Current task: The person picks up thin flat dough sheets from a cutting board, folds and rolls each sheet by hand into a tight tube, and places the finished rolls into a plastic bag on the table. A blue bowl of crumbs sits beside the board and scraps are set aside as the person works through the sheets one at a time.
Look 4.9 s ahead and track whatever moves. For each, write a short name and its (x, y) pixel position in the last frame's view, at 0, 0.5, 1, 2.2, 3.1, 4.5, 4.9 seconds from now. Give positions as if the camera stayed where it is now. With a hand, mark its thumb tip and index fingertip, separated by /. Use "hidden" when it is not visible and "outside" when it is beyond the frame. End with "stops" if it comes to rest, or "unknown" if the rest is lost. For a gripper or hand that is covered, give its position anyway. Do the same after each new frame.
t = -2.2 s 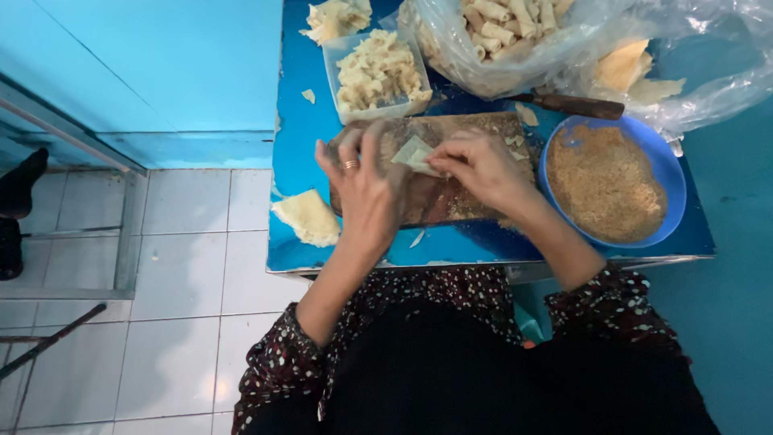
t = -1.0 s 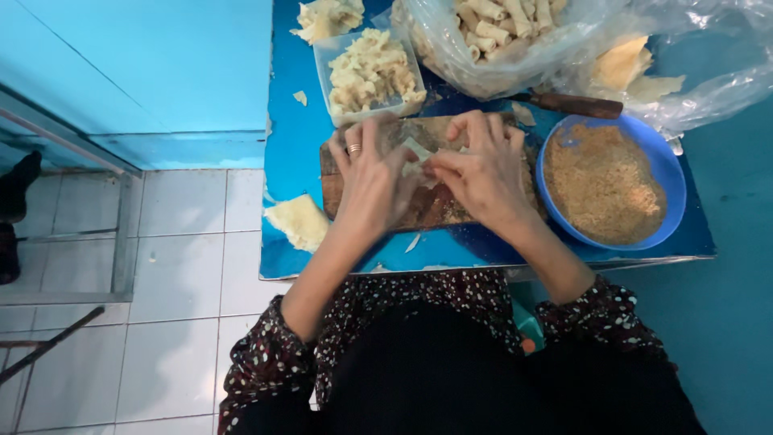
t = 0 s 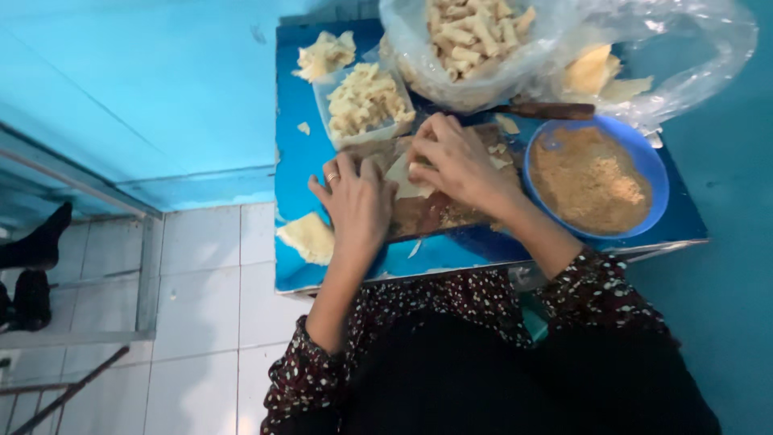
thin dough sheet: (406, 184) (406, 184) (406, 184) (417, 178) (411, 170) stops
left hand: (392, 187)/(373, 173) (387, 183)/(380, 173) (378, 187)/(368, 184) (402, 173)/(406, 156) (399, 198)/(405, 191) (403, 169)/(398, 166) (403, 178)/(399, 179)
right hand: (412, 172)/(416, 156) (483, 11)/outside (545, 206)/(541, 189) (436, 181)/(449, 175) (433, 181)/(425, 174) (429, 167)/(429, 164) (433, 177)/(428, 166)

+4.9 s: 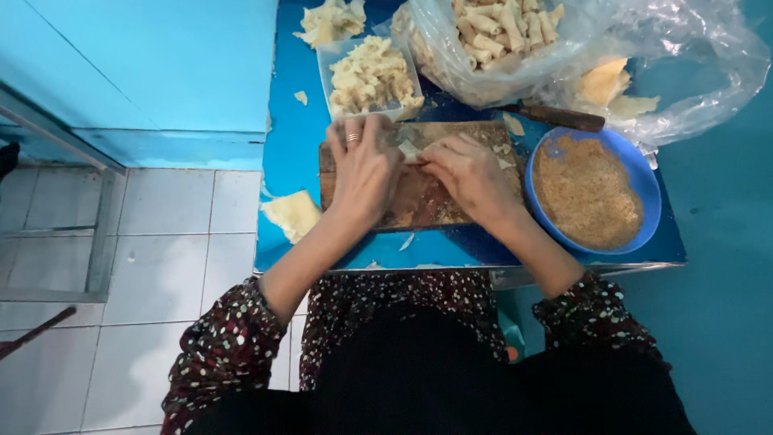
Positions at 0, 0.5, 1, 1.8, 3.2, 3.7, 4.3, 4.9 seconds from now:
stack of dough sheets: (292, 214) (292, 214) (292, 214) (302, 222) (387, 194) (395, 202) (338, 220) (329, 229)
thin dough sheet: hidden hidden hidden hidden hidden hidden (425, 186) (398, 195)
left hand: (397, 165)/(392, 165) (392, 166)/(392, 158) (399, 167)/(395, 162) (296, 226)/(284, 199) (379, 198)/(367, 160) (398, 222)/(397, 189) (332, 230)/(330, 206) (322, 239)/(322, 215)
right hand: (428, 167)/(425, 156) (424, 166)/(425, 158) (415, 165)/(420, 150) (411, 161)/(417, 153) (415, 189)/(417, 146) (408, 201)/(410, 166) (438, 190)/(441, 143) (411, 190)/(415, 149)

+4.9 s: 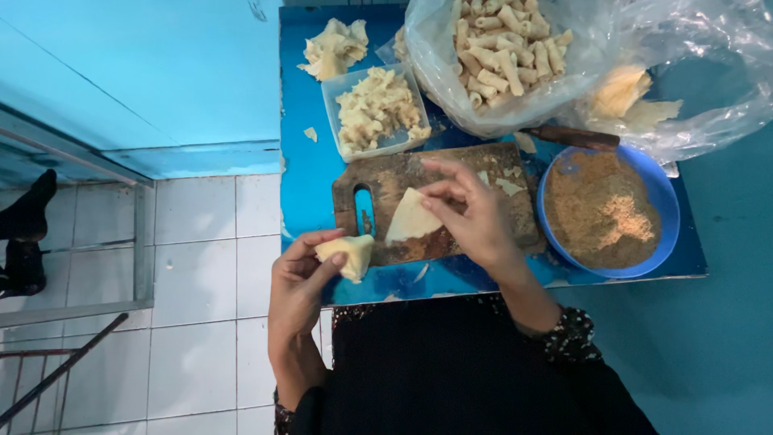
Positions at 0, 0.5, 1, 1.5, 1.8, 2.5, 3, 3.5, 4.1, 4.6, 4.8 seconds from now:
stack of dough sheets: (348, 255) (353, 235) (349, 248) (379, 241) (404, 221) (397, 237) (355, 241) (401, 247) (339, 258) (323, 260) (323, 260)
thin dough sheet: (412, 216) (412, 213) (404, 207) (412, 200) (412, 200) (412, 200) (412, 200) (412, 200) hidden hidden hidden
thin dough sheet: hidden hidden hidden hidden hidden (435, 213) (415, 220) (411, 210) (411, 210) (411, 210) hidden
left hand: (342, 256)/(340, 232) (341, 236)/(336, 215) (340, 248)/(338, 226) (363, 237)/(366, 213) (372, 232)/(357, 186) (378, 237)/(382, 224) (332, 249)/(338, 236) (397, 251)/(394, 226) (322, 271)/(325, 252) (351, 251)/(350, 230) (415, 261)/(408, 239)
right hand: (425, 204)/(427, 162) (418, 233)/(408, 211) (412, 225)/(404, 200) (420, 206)/(414, 184) (421, 211)/(422, 187) (457, 209)/(459, 179) (426, 243)/(412, 222) (411, 243)/(412, 228) (448, 233)/(447, 215) (418, 258)/(421, 242) (420, 256)/(424, 232)

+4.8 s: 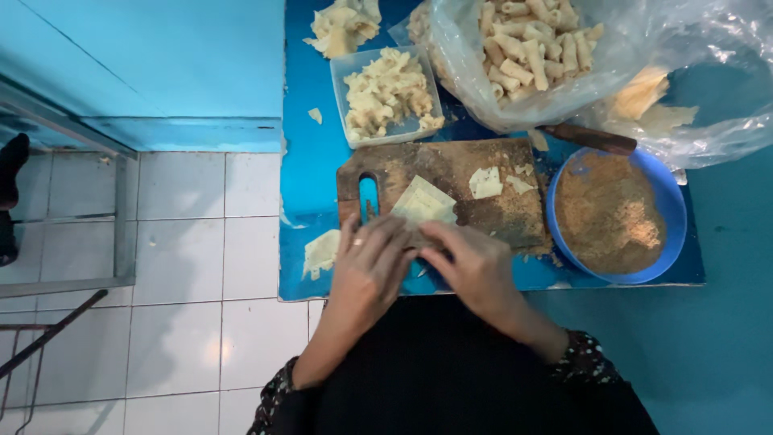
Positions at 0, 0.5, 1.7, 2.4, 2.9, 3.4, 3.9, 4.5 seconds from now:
left hand: (414, 254)/(408, 231) (420, 252)/(416, 229) (425, 246)/(422, 228) (426, 257)/(422, 233) (412, 254)/(411, 233) (401, 269)/(393, 232) (383, 255)/(372, 249) (391, 256)/(388, 252)
right hand: (420, 249)/(425, 225) (393, 151)/(374, 124) (409, 141)/(401, 133) (457, 227)/(423, 205) (485, 197)/(448, 164) (559, 227)/(540, 182) (548, 211)/(571, 177) (468, 239)/(448, 220)

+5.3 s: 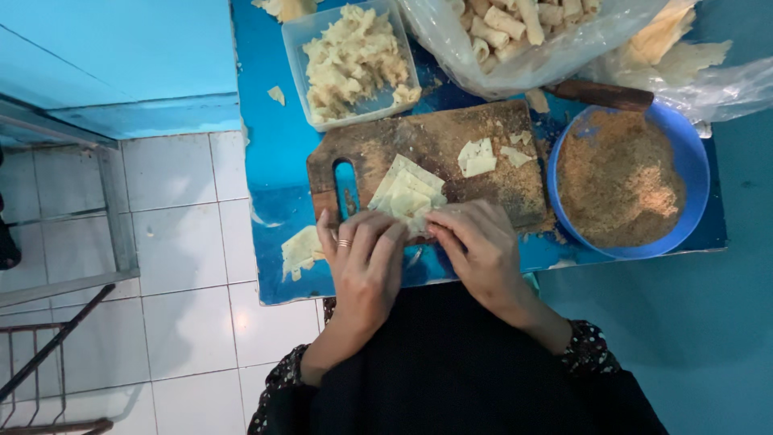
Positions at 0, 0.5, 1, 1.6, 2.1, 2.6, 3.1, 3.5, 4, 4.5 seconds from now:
thin dough sheet: (411, 208) (410, 206) (408, 206) (406, 200) (403, 185) (408, 181) hidden hidden hidden hidden
left hand: (403, 238)/(401, 223) (397, 228)/(393, 220) (395, 227)/(388, 218) (394, 216)/(394, 206) (402, 205)/(396, 194) (396, 215)/(397, 210) (388, 207)/(387, 202) (386, 215)/(374, 208) (367, 225)/(351, 215) (377, 216)/(366, 215)
right hand: (432, 229)/(432, 214) (418, 240)/(422, 216) (427, 221)/(426, 209) (421, 208)/(418, 201) (419, 203)/(417, 188) (413, 168)/(427, 140) (507, 37)/(512, 3) (600, 121)/(622, 63) (564, 202)/(540, 145) (420, 204)/(431, 183)

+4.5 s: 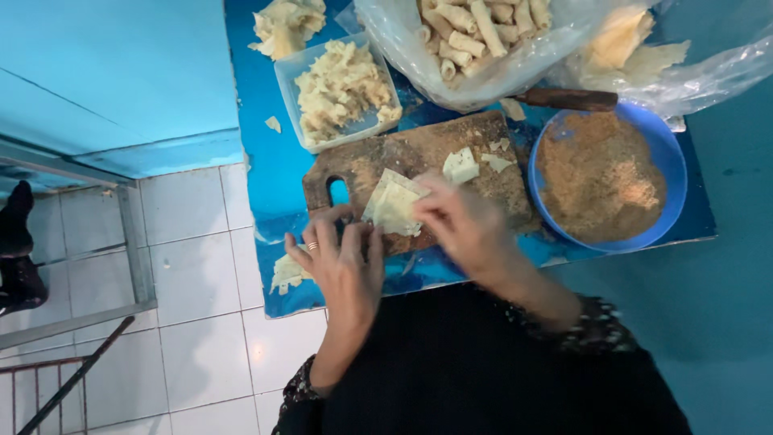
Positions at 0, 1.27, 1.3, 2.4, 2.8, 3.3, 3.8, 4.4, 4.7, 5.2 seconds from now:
thin dough sheet: (395, 205) (396, 203) (397, 203) (392, 185) (396, 185) (391, 185) (389, 184) (385, 183) hidden hidden
left hand: (377, 231)/(366, 230) (386, 241)/(387, 226) (385, 241)/(386, 225) (392, 205)/(392, 194) (393, 207)/(390, 187) (395, 204)/(392, 198) (390, 207)/(388, 198) (382, 204)/(360, 201) (377, 203)/(359, 203) (374, 207)/(362, 206)
right hand: (415, 215)/(423, 194) (422, 224)/(414, 211) (422, 225)/(414, 211) (415, 201)/(415, 195) (413, 206)/(410, 197) (416, 204)/(407, 184) (407, 199)/(402, 184) (389, 178)/(396, 163) (441, 82)/(451, 60) (546, 175)/(530, 146)

